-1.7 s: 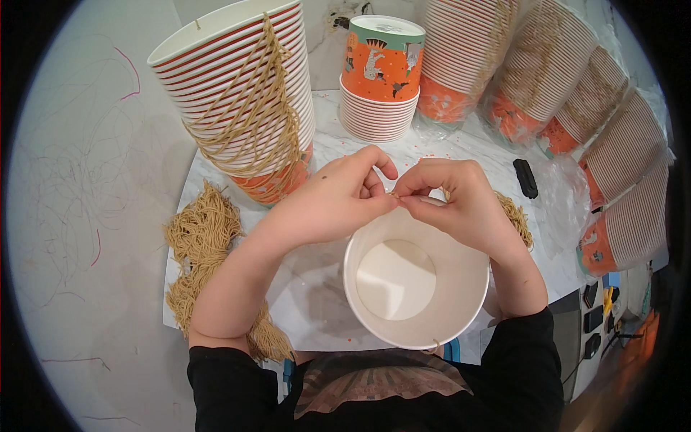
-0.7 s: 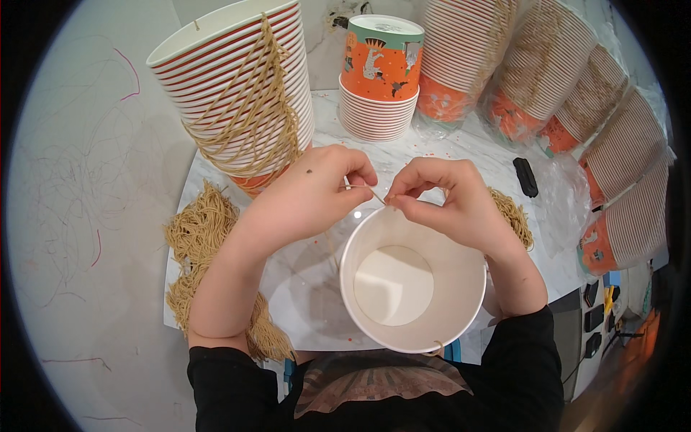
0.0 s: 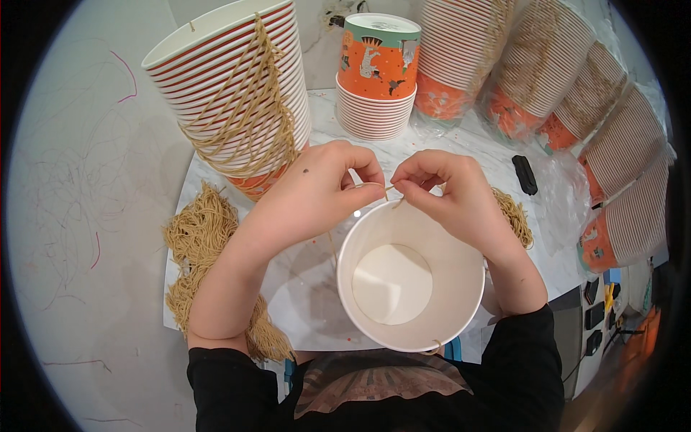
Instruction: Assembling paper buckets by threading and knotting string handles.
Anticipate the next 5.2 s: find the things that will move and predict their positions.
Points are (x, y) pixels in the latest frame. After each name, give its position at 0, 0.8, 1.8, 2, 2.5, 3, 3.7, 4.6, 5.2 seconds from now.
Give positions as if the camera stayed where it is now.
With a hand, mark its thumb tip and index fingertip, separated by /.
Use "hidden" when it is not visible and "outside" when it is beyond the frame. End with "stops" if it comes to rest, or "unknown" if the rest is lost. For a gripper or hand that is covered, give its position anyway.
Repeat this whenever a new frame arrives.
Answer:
tan handle string: (389, 189) (383, 194) (388, 194) (379, 196) (382, 198) (389, 202) (386, 202) (374, 201) (388, 198)
left hand: (377, 193)/(369, 187) (378, 192)/(380, 184) (383, 196)/(381, 194) (365, 206)/(359, 203) (367, 203)/(358, 198) (389, 198)/(372, 192) (383, 207)/(385, 194) (389, 188)/(383, 191) (391, 182)/(386, 192)
right hand: (405, 185)/(401, 181) (400, 197)/(396, 185) (400, 195)/(402, 184) (401, 195)/(403, 187) (398, 197)/(403, 189) (399, 197)/(402, 187) (396, 199)/(400, 185) (388, 210)/(403, 200) (398, 199)/(403, 193)

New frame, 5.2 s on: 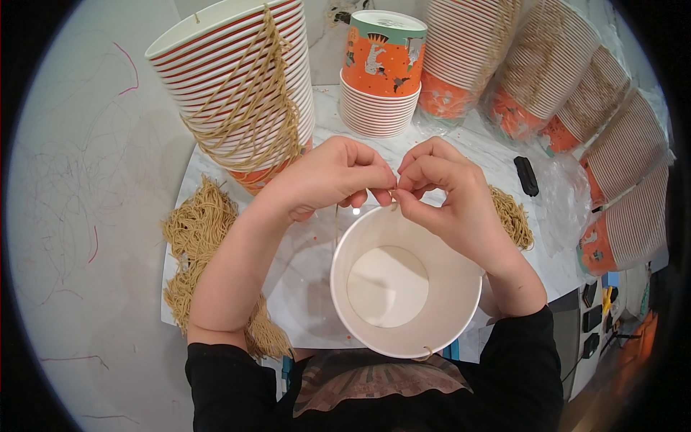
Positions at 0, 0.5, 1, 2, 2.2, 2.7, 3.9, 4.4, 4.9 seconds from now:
orange Halloween paper bucket: (405, 281) (405, 280) (406, 280) (416, 251) (417, 251) (420, 256) (418, 255) (416, 258) (413, 259)
tan handle string: (392, 195) (391, 200) (394, 196) (412, 161) (411, 162) (415, 168) (410, 171) (409, 176) (406, 177)
left hand: (396, 179)/(390, 189) (388, 194)/(385, 198) (391, 189)/(396, 188) (408, 157)/(407, 154) (406, 158)/(405, 156) (412, 165)/(409, 161) (394, 174)/(398, 168) (409, 164)/(403, 174) (406, 169)/(400, 175)
right hand: (402, 196)/(408, 190) (402, 198)/(406, 191) (403, 202)/(402, 192) (421, 159)/(423, 154) (420, 160)/(422, 154) (423, 166)/(428, 161) (419, 170)/(417, 167) (416, 170)/(415, 167) (415, 174)/(414, 174)

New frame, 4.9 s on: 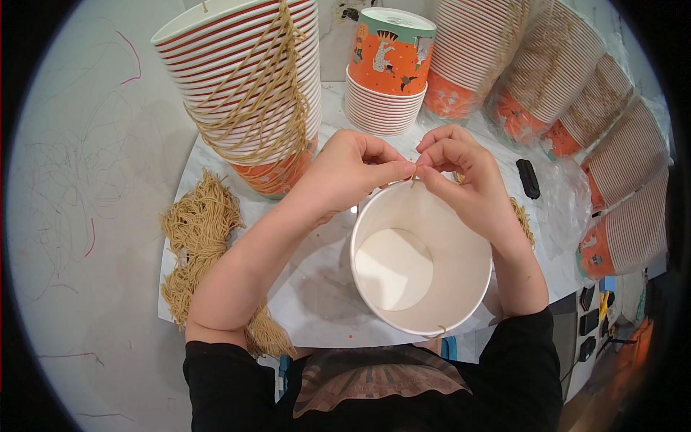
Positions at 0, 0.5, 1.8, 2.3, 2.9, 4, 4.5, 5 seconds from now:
orange Halloween paper bucket: (419, 258) (418, 260) (419, 261) (413, 271) (414, 271) (408, 268) (414, 237) (427, 196)
tan handle string: (413, 176) (409, 180) (408, 182) (404, 185) (398, 179) (384, 180) (412, 212) (454, 265)
left hand: (414, 167)/(408, 174) (410, 168)/(402, 176) (395, 167)/(387, 165) (396, 166)/(392, 172) (393, 174)/(392, 164) (369, 160)/(367, 150) (388, 340)/(420, 305) (419, 276)/(431, 254)
right hand: (423, 173)/(422, 172) (414, 185)/(422, 181) (421, 198)/(427, 194) (402, 174)/(407, 183) (402, 179)/(399, 183) (409, 176)/(407, 188) (436, 214)/(439, 196) (464, 272)/(475, 241)

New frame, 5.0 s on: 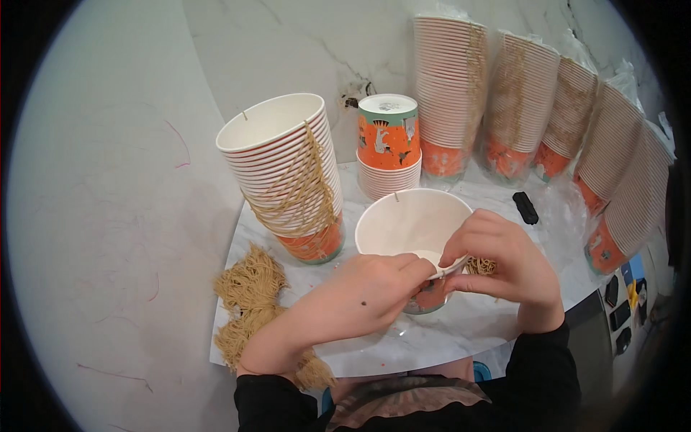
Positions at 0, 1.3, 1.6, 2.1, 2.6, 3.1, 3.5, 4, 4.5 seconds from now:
orange Halloween paper bucket: (415, 240) (239, 89) (233, 89) (230, 87) (243, 89) (260, 115) (263, 116) stops
tan handle string: (443, 283) (298, 90) (274, 99) (255, 117) (245, 117) (228, 138) (240, 163) (241, 162) (217, 160)
left hand: (420, 296)/(426, 279) (263, 150)/(233, 135) (296, 155)/(265, 140) (317, 162)/(291, 146) (246, 156)/(223, 142) (196, 151)/(204, 150) (208, 147)/(222, 126) (208, 149)/(227, 139) (204, 153)/(225, 144)
right hand: (450, 286)/(452, 262) (299, 63)/(283, 52) (281, 78)/(271, 68) (264, 90)/(269, 81) (284, 70)/(281, 63) (295, 108)/(292, 103) (313, 99)/(310, 100) (318, 103)/(315, 105) (313, 107)/(309, 112)

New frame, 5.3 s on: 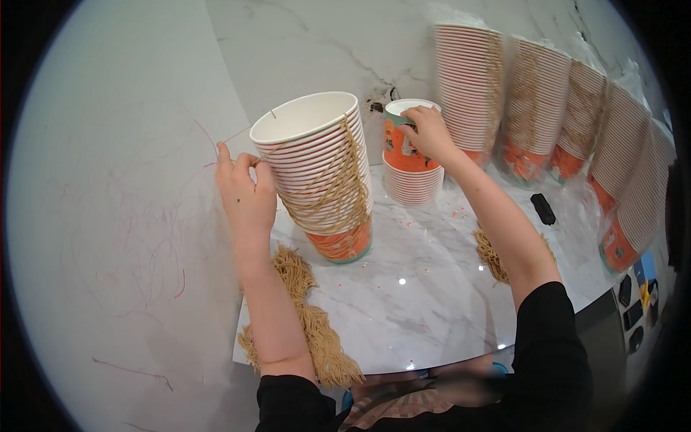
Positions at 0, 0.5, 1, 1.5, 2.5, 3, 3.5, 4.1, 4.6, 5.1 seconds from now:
tan handle string: (302, 165) (322, 169) (322, 169) (322, 169) hidden hidden hidden hidden hidden hidden
orange Halloween paper bucket: (410, 138) (411, 137) (414, 128) (421, 72) (461, 201) (471, 202) (456, 202) stops
tan handle string: hidden hidden hidden hidden hidden hidden (502, 236) (492, 241) (479, 263) (498, 235)
orange Halloween paper bucket: hidden hidden (415, 164) (415, 133) (408, 121) stops
left hand: (251, 159)/(254, 160) (251, 158)/(247, 158) (228, 150)/(214, 143) (241, 151)/(231, 139) (424, 203)/(418, 183) (426, 217)/(421, 198) (431, 227)/(426, 212) (446, 255)/(442, 223) (461, 275)/(468, 274) (440, 257)/(445, 266)
right hand: (402, 127)/(404, 114) (405, 117)/(407, 116) (412, 105)/(412, 106) (437, 63)/(440, 58) (466, 263)/(471, 260) (488, 238)/(487, 228) (505, 236)/(506, 233) (494, 241)/(495, 235) (490, 249)/(488, 244) (539, 199)/(536, 202)

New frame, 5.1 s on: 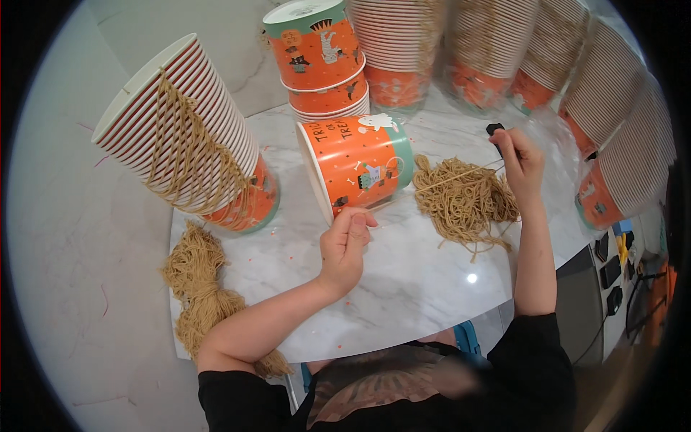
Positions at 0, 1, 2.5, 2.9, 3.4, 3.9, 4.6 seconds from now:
orange Halloween paper bucket: (355, 164) (355, 164) (355, 164) (356, 166) (360, 169) (353, 169) (341, 172)
tan handle string: (441, 181) (397, 215) (406, 214) (390, 215) (387, 217) (387, 215) (379, 215)
left hand: (359, 216)/(370, 225) (381, 223)/(386, 229) (342, 229)/(313, 203) (372, 221)/(355, 197) (385, 233)/(373, 211) (373, 228)/(374, 215) (366, 219)/(365, 215)
right hand: (498, 134)/(495, 137) (411, 217)/(412, 214) (409, 219)/(408, 213) (398, 223)/(400, 214) (397, 223)/(400, 214) (396, 222)/(398, 213) (390, 220)/(391, 209)

